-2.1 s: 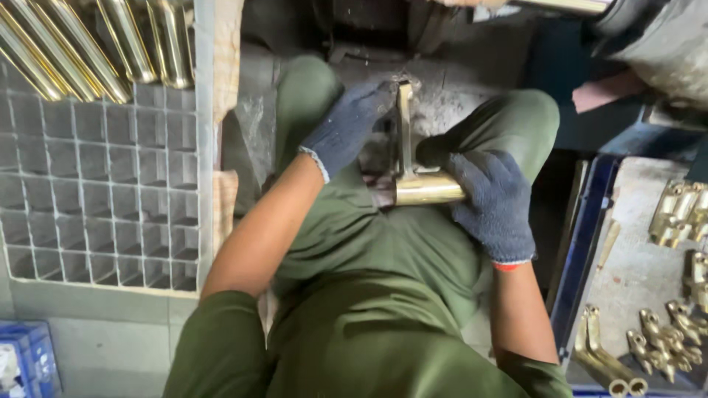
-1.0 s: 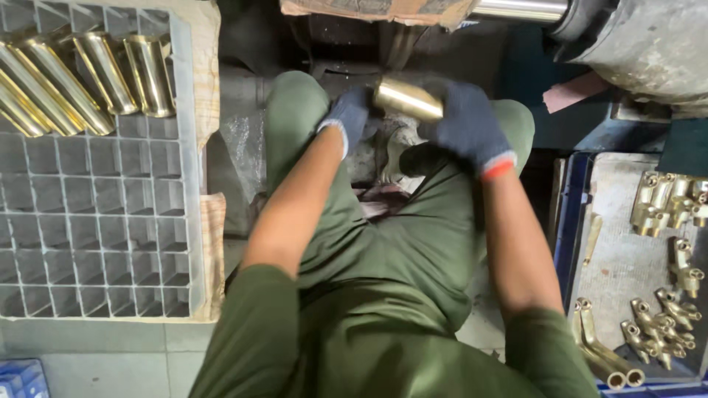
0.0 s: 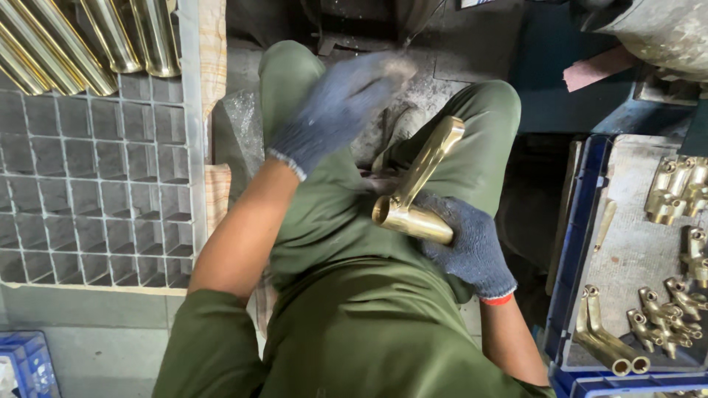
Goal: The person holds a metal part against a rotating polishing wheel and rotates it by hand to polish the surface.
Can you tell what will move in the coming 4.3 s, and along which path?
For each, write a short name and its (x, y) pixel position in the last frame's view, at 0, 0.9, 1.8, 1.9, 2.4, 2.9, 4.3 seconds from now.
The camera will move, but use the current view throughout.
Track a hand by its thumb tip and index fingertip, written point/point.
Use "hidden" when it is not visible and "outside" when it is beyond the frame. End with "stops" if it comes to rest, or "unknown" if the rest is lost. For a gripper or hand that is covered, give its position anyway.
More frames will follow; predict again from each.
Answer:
brass faucet body with spout: (415, 205) (429, 70) (421, 62) (419, 61) (415, 177) (408, 179) (418, 88)
left hand: (397, 86)/(411, 81) (393, 56)/(401, 74) (389, 58)/(401, 75) (389, 51)/(398, 75) (374, 165)/(386, 159) (370, 173)/(379, 177) (387, 96)/(388, 109)
right hand: (424, 241)/(423, 197) (441, 104)/(445, 68) (433, 84)/(435, 50) (430, 79)/(434, 54) (411, 221)/(430, 173) (418, 215)/(425, 169) (435, 111)/(436, 79)

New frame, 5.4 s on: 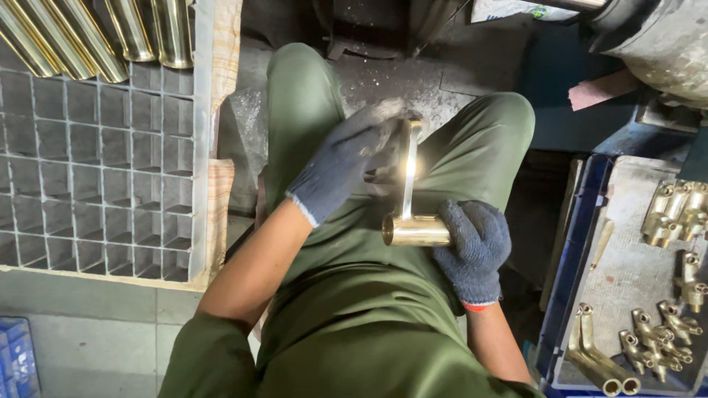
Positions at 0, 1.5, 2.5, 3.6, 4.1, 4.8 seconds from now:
brass faucet body with spout: (414, 217) (439, 98) (415, 228) (408, 111) (419, 101) (415, 118)
left hand: (385, 143)/(399, 128) (405, 57)/(410, 57) (395, 143)/(407, 128) (377, 49)/(398, 54) (387, 56)/(406, 69) (391, 52)/(408, 60)
right hand: (431, 231)/(445, 204) (459, 92)/(460, 72) (430, 233)/(442, 206) (390, 135)/(393, 116) (397, 128)/(402, 108) (402, 131)/(400, 125)

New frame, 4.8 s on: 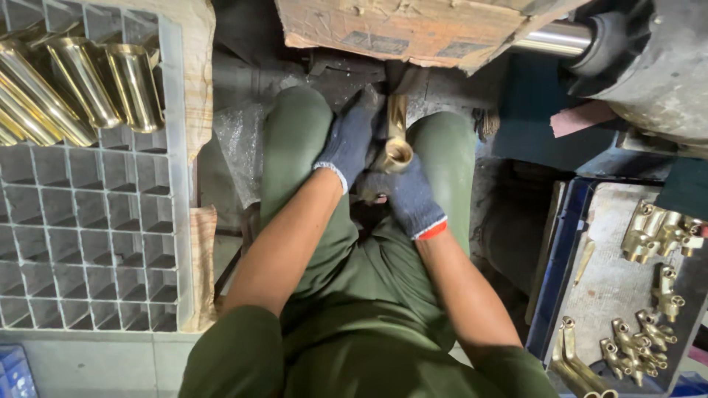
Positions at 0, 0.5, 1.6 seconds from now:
brass faucet body with spout: (396, 148) (388, 130) (397, 141)
right hand: (384, 160)/(382, 154) (369, 147)/(370, 137) (376, 171)/(376, 142)

